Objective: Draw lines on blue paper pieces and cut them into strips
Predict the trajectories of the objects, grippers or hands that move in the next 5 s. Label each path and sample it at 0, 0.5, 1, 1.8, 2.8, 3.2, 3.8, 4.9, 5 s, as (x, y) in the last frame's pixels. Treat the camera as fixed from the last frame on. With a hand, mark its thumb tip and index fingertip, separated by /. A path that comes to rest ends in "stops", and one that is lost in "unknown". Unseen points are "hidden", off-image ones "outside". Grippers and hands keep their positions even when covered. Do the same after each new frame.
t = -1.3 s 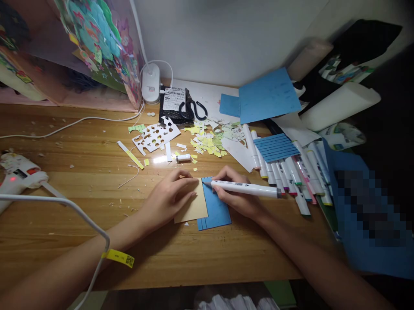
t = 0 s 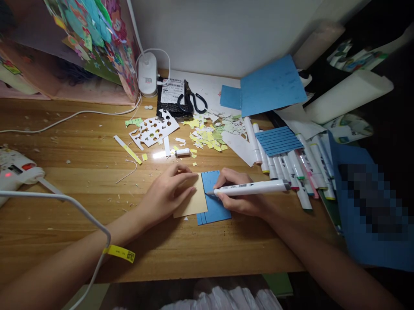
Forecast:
white marker pen: (250, 188) (251, 193) (250, 196) (253, 183) (254, 192) (252, 195) (251, 196) (246, 202) (246, 202)
beige card: (192, 196) (192, 196) (192, 197) (193, 213) (194, 227) stops
left hand: (193, 188)/(201, 177) (194, 187)/(201, 177) (194, 187)/(201, 178) (196, 200)/(199, 191) (197, 214)/(202, 204) stops
right hand: (219, 193)/(220, 193) (220, 201)/(222, 201) (220, 205)/(224, 206) (221, 193)/(222, 191) (210, 191)/(225, 196) (210, 193)/(223, 197) (210, 199)/(223, 203) (212, 212)/(225, 216) (211, 213)/(225, 215)

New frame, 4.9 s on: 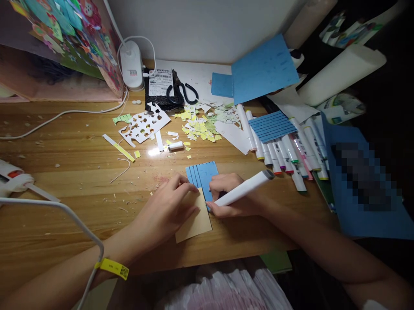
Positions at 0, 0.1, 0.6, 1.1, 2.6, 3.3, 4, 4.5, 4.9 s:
white marker pen: (241, 189) (241, 189) (252, 172) (241, 166) stops
beige card: (193, 218) (194, 218) (191, 216) (189, 190) (192, 188) stops
left hand: (195, 205)/(200, 195) (195, 205)/(199, 194) (195, 200)/(199, 193) (188, 177)/(194, 174) (194, 184)/(199, 172) (193, 182)/(198, 171) (192, 182)/(199, 171) (193, 182)/(201, 169) (192, 182)/(202, 168)
right hand: (208, 203)/(222, 205) (208, 203)/(221, 204) (210, 185)/(224, 186) (213, 164)/(210, 158) (212, 167)/(211, 165) stops

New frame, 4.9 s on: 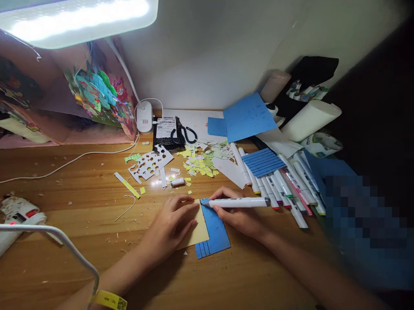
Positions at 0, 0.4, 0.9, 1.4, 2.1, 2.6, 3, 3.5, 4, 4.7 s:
white marker pen: (237, 202) (238, 203) (238, 203) (238, 202) (240, 204) (241, 208) (243, 210) (243, 211) stops
right hand: (212, 205)/(211, 203) (214, 207)/(213, 205) (213, 207)/(212, 206) (213, 209)/(213, 208) (215, 215)/(216, 215) (217, 220)/(216, 219) (219, 221)/(217, 221) (219, 222)/(216, 221) (218, 223)/(218, 224) (219, 227)/(218, 227)

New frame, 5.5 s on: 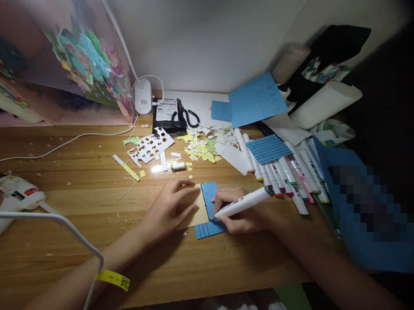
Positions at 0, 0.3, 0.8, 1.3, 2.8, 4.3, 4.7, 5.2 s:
white marker pen: (243, 203) (244, 190) (241, 183) (234, 187) (227, 183) (250, 197) stops
beige card: (194, 208) (194, 210) (201, 221) (203, 226) (201, 215) stops
left hand: (196, 205)/(203, 191) (196, 205)/(203, 191) (201, 237)/(204, 202) (197, 244)/(208, 209) (196, 232)/(208, 200) (200, 233)/(208, 200) stops
right hand: (221, 218)/(221, 219) (220, 207)/(221, 205) (218, 195)/(219, 195) (219, 182)/(220, 173) (216, 175)/(219, 167) (212, 195)/(223, 204) (211, 200)/(224, 207) (212, 205)/(223, 210)

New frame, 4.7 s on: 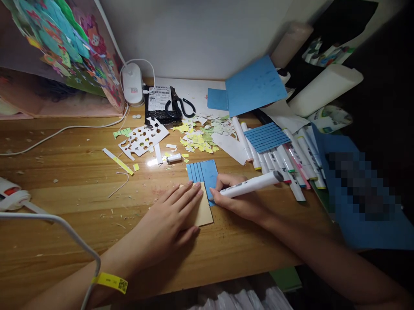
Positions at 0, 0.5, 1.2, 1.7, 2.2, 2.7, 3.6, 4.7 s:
white marker pen: (248, 186) (246, 187) (243, 186) (268, 163) (226, 175) (226, 176) (221, 187) (239, 173)
beige card: (199, 207) (199, 207) (198, 207) (194, 204) (190, 197) (190, 196) (192, 203) (193, 202)
left hand: (198, 225)/(206, 192) (198, 225)/(206, 192) (198, 226)/(206, 193) (192, 219)/(201, 184) (188, 211)/(197, 184) (187, 212)/(197, 186) (191, 223)/(202, 189) (193, 222)/(203, 186)
right hand: (209, 192)/(223, 198) (210, 196)/(222, 201) (210, 198)/(221, 203) (229, 156)/(230, 151) (215, 165)/(215, 158) (210, 170)/(220, 156) (209, 182)/(212, 170) (201, 170)/(210, 174)

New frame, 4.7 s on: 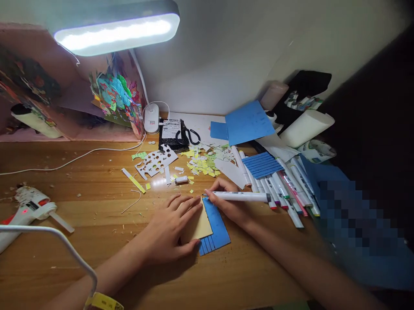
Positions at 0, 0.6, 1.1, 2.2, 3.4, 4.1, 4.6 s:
right hand: (206, 192)/(213, 196) (206, 191)/(217, 198) (206, 191)/(217, 198) (206, 192)/(216, 197) (207, 193)/(218, 200) (207, 196)/(218, 202) (207, 197)/(218, 203)

